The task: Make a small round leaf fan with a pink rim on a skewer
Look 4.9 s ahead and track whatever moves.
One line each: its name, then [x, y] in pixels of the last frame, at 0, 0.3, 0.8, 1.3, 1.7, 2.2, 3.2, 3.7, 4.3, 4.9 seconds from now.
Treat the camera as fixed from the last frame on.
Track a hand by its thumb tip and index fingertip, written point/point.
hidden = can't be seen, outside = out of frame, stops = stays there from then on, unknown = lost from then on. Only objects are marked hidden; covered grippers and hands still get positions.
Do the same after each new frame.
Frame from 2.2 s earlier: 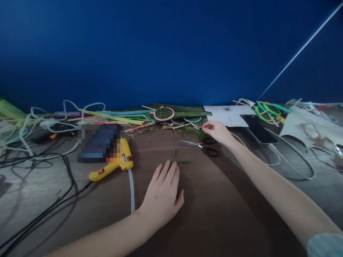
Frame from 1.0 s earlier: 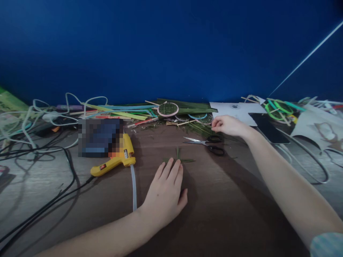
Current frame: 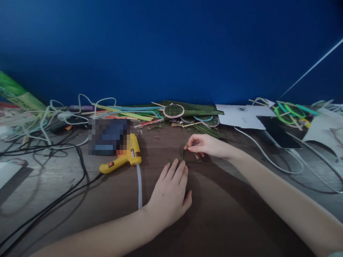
thin green leaf strip: [192, 152] [192, 152] [190, 148] [186, 147] [184, 152] [182, 156] [184, 161] stops
right hand: [187, 150]/[190, 149] [187, 149]/[190, 148] [188, 146]/[191, 145] [184, 146]/[187, 144] [184, 152]/[187, 152] [186, 157]/[187, 157] [187, 160]/[189, 160] [197, 137]/[198, 137] [205, 133]/[204, 131] [207, 131]/[203, 129]

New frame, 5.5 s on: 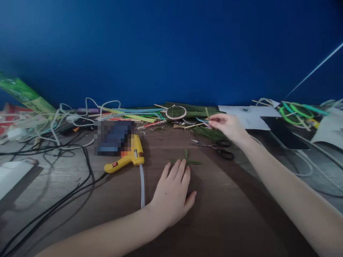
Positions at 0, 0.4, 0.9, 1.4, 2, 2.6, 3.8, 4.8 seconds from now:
thin green leaf strip: [208, 116] [201, 134] [205, 151] [210, 160] [207, 153] [206, 156] [204, 168] [201, 168]
left hand: [194, 190]/[189, 169] [195, 191]/[190, 170] [194, 189]/[189, 166] [195, 185]/[190, 164] [189, 183]/[189, 164] [180, 177]/[191, 164] [183, 177]/[189, 164] [183, 175]/[186, 161]
right hand: [207, 122]/[207, 121] [202, 135]/[199, 134] [201, 153]/[200, 151] [205, 160]/[203, 160] [207, 156]/[200, 153] [204, 158]/[200, 159] [208, 170]/[204, 169] [207, 169]/[203, 167]

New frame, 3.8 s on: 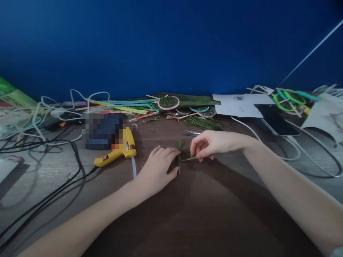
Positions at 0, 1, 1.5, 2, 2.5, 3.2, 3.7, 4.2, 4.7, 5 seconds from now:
thin green leaf strip: [195, 158] [192, 158] [185, 155] [182, 155] [179, 157] [179, 156] stops
left hand: [175, 167]/[181, 155] [174, 166]/[178, 152] [176, 166]/[178, 154] [174, 160]/[178, 152] [177, 162]/[179, 154] [178, 165]/[180, 160] [181, 171]/[181, 156] stops
right hand: [199, 159]/[195, 158] [197, 158]/[194, 157] [188, 158]/[190, 156] [186, 157]/[189, 154] [180, 156]/[191, 153] [181, 156]/[190, 155] [183, 155]/[185, 152] [182, 155]/[184, 152] [182, 155]/[184, 152] [185, 148]/[183, 148]

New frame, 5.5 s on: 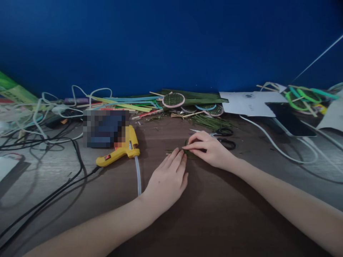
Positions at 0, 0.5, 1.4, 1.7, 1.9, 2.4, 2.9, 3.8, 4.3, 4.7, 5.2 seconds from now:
left hand: [185, 172]/[187, 156] [185, 172]/[187, 157] [184, 172]/[187, 156] [184, 172]/[187, 156] [185, 172]/[190, 155] [186, 173]/[188, 157] [185, 173]/[186, 162] [183, 174]/[185, 163] [183, 173]/[186, 163] [183, 174]/[186, 161] [184, 174]/[186, 159]
right hand: [190, 149]/[184, 151] [191, 149]/[189, 151] [192, 150]/[192, 153] [191, 151]/[192, 154] [192, 151]/[193, 154] [191, 151]/[192, 154] [192, 152]/[190, 156] [192, 152]/[188, 155] [193, 155]/[188, 160] stops

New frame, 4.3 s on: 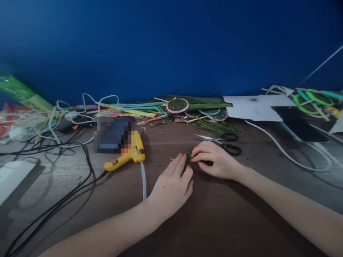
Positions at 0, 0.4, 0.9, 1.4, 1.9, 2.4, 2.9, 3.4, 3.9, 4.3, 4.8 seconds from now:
thin green leaf strip: hidden hidden hidden hidden hidden hidden hidden hidden [211, 123] [211, 122] [207, 117]
left hand: [188, 179]/[191, 168] [188, 179]/[191, 166] [189, 179]/[191, 165] [189, 179]/[191, 162] stops
right hand: [198, 161]/[193, 165] [197, 161]/[193, 165] [197, 161]/[192, 165] [198, 160]/[193, 164] [205, 138]/[207, 133] [215, 132]/[211, 130] [213, 131]/[213, 129] [213, 129]/[212, 129] [218, 127]/[215, 128] [217, 124]/[218, 127] [214, 124]/[210, 124]

